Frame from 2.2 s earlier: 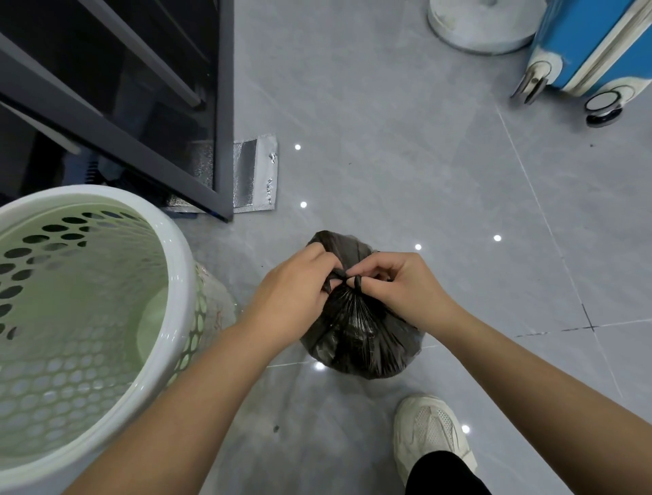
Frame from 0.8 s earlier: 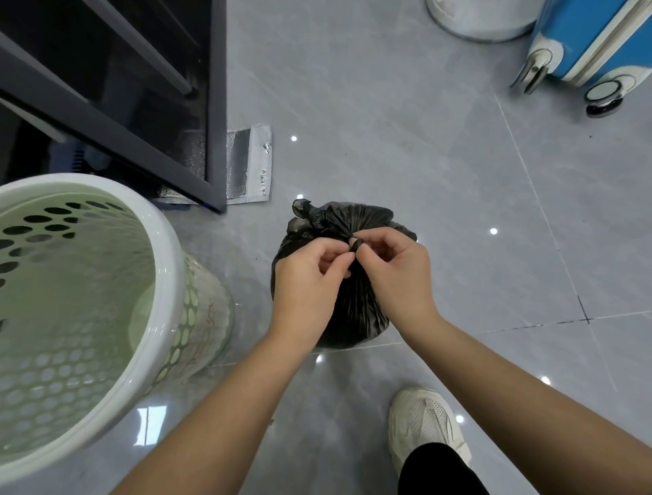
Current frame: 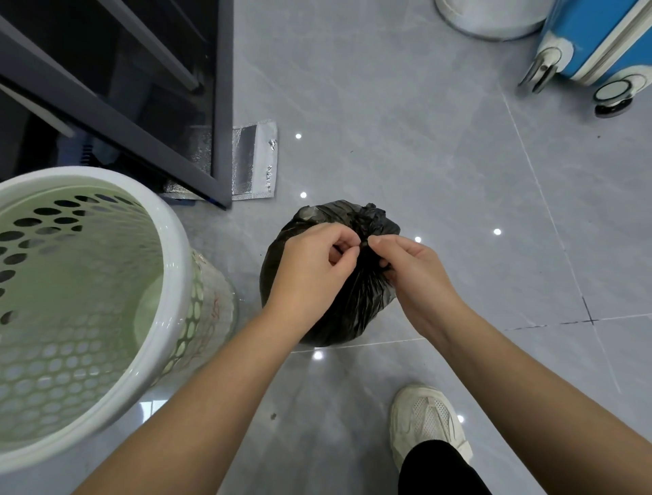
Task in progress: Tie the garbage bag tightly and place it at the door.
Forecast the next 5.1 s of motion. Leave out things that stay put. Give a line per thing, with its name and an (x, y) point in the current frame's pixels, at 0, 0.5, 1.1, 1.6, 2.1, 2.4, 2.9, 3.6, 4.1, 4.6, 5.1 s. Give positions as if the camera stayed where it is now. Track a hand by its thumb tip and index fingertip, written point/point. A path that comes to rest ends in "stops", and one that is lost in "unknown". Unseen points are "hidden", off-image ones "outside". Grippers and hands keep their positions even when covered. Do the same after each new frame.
black garbage bag with knotted top: (334, 270) (340, 273) (345, 271) (336, 295) (342, 296) (355, 288) hidden hidden hidden hidden hidden
left hand: (353, 249)/(360, 249) (367, 247)/(367, 246) (357, 247)/(359, 246) (340, 253)/(342, 252) (327, 286)/(323, 283) (319, 269)/(318, 268) unknown
right hand: (369, 243)/(360, 249) (374, 242)/(367, 247) (369, 243)/(364, 248) (361, 280)/(375, 275) (372, 279)/(380, 280) (393, 277)/(403, 277) unknown

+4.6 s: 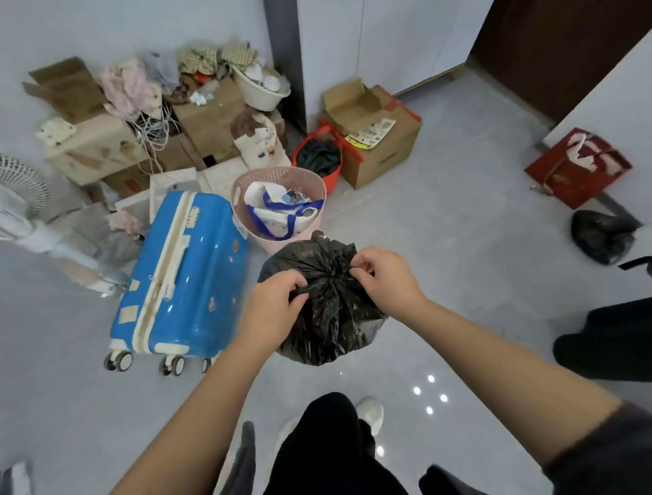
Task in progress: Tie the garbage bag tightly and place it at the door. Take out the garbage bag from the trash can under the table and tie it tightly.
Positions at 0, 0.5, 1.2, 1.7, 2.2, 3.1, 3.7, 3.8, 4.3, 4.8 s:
black garbage bag with knotted top: (324, 299) (434, 188) (568, 121) (608, 120) (580, 175) (556, 207) stops
left hand: (305, 294)/(304, 290) (434, 169)/(431, 168) (578, 95)/(575, 98) (613, 102)/(610, 105) (584, 164)/(581, 165) (550, 209)/(563, 199) (599, 164)/(606, 153) (612, 152)/(618, 140) outside (614, 154)/(598, 130)
right hand: (352, 270)/(352, 271) (470, 159)/(469, 159) (610, 105)/(610, 106) (642, 112)/(646, 111) (601, 177)/(602, 178) (559, 215)/(572, 204) (608, 174)/(617, 164) (621, 162)/(631, 152) outside (634, 162)/(644, 140)

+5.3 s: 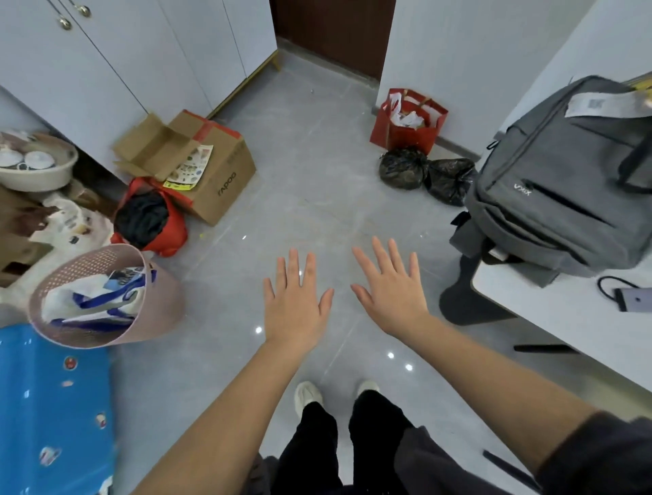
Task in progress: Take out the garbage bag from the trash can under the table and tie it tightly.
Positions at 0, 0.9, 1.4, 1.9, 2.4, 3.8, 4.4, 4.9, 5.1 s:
left hand: (329, 287)/(307, 252) outside outside outside outside outside outside outside outside
right hand: (354, 281)/(359, 244) outside outside outside outside outside outside outside outside

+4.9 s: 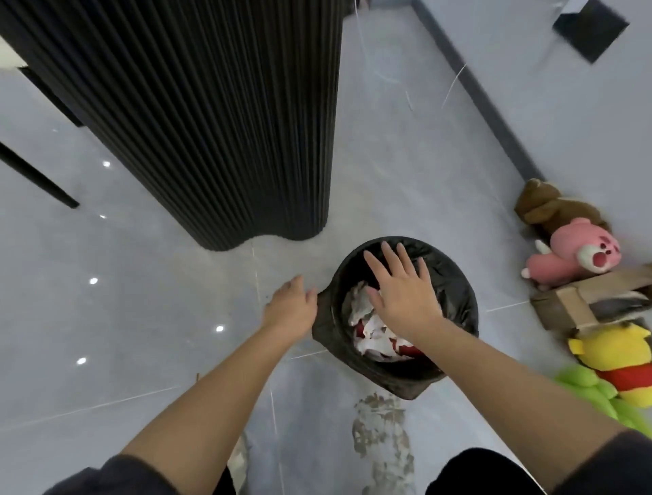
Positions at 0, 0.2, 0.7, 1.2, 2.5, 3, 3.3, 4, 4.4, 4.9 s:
black garbage bag of paper waste: (395, 318) (394, 320) (393, 318) (398, 318) (402, 319) (412, 326) (401, 325) (398, 318) (385, 317) (424, 308)
left hand: (310, 289)/(300, 280) (313, 278)/(319, 298) (327, 262)/(330, 272) (332, 274)/(322, 283) (344, 334)/(344, 336) (371, 378)/(370, 328) (364, 366)/(363, 357) (349, 307)/(356, 300) (329, 285)/(321, 279) (343, 301)/(339, 300)
right hand: (368, 284)/(367, 249) (350, 273)/(346, 241) (338, 262)/(325, 261) (369, 250)/(379, 248) (481, 287)/(468, 281) (432, 295)/(438, 302) (461, 353)/(445, 308) (355, 335)/(346, 301) (359, 303)/(364, 316) (422, 252)/(434, 275)

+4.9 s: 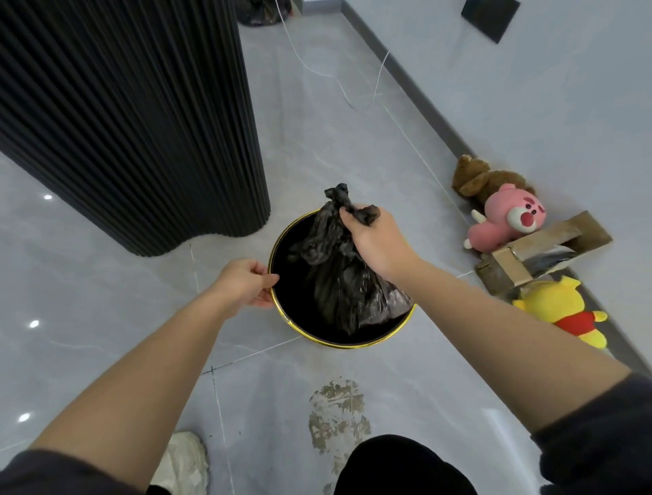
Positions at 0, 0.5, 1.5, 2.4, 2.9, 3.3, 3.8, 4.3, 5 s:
black garbage bag of paper waste: (351, 270) (368, 202) (232, 341) (205, 360) (212, 357) (222, 338) (218, 339) (214, 362) (253, 355)
left hand: (275, 280)/(270, 279) (297, 245)/(299, 248) (217, 333)/(215, 289) (203, 301)/(218, 302) (199, 302)/(202, 298) (203, 331)/(207, 306) (202, 307)/(209, 302) (204, 297)/(200, 287) (254, 328)/(252, 333)
right hand: (338, 208)/(351, 230) (381, 90)/(364, 118) (226, 280)/(219, 286) (228, 305)/(208, 305) (237, 299)/(218, 304) (235, 276)/(224, 289) (242, 312)/(210, 284) (239, 302)/(223, 313) (258, 267)/(241, 289)

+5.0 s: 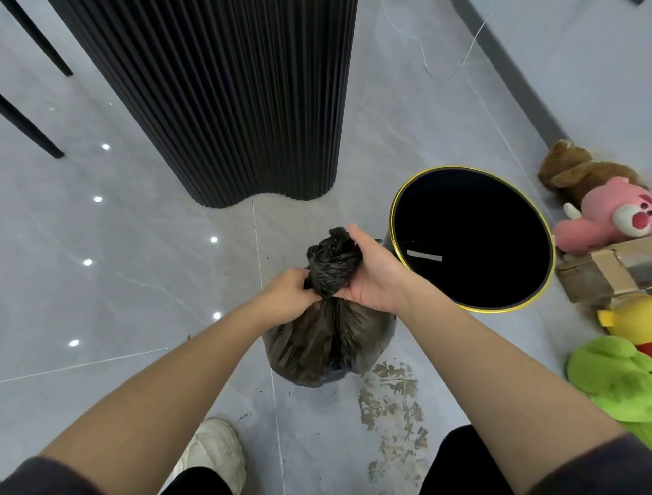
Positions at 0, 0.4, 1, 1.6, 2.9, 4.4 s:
black garbage bag of paper waste: (329, 319) (321, 316) (311, 306) (299, 292) (326, 325) (321, 309)
left hand: (331, 292)/(329, 297) (313, 273)/(317, 287) (317, 254)/(315, 256) (319, 238)/(319, 237) (288, 260)/(289, 254) (310, 266)/(287, 285)
right hand: (346, 228)/(321, 249) (341, 279)/(343, 276) (292, 279)/(298, 270) (331, 276)/(307, 257) (326, 289)/(334, 293) (311, 282)/(311, 278)

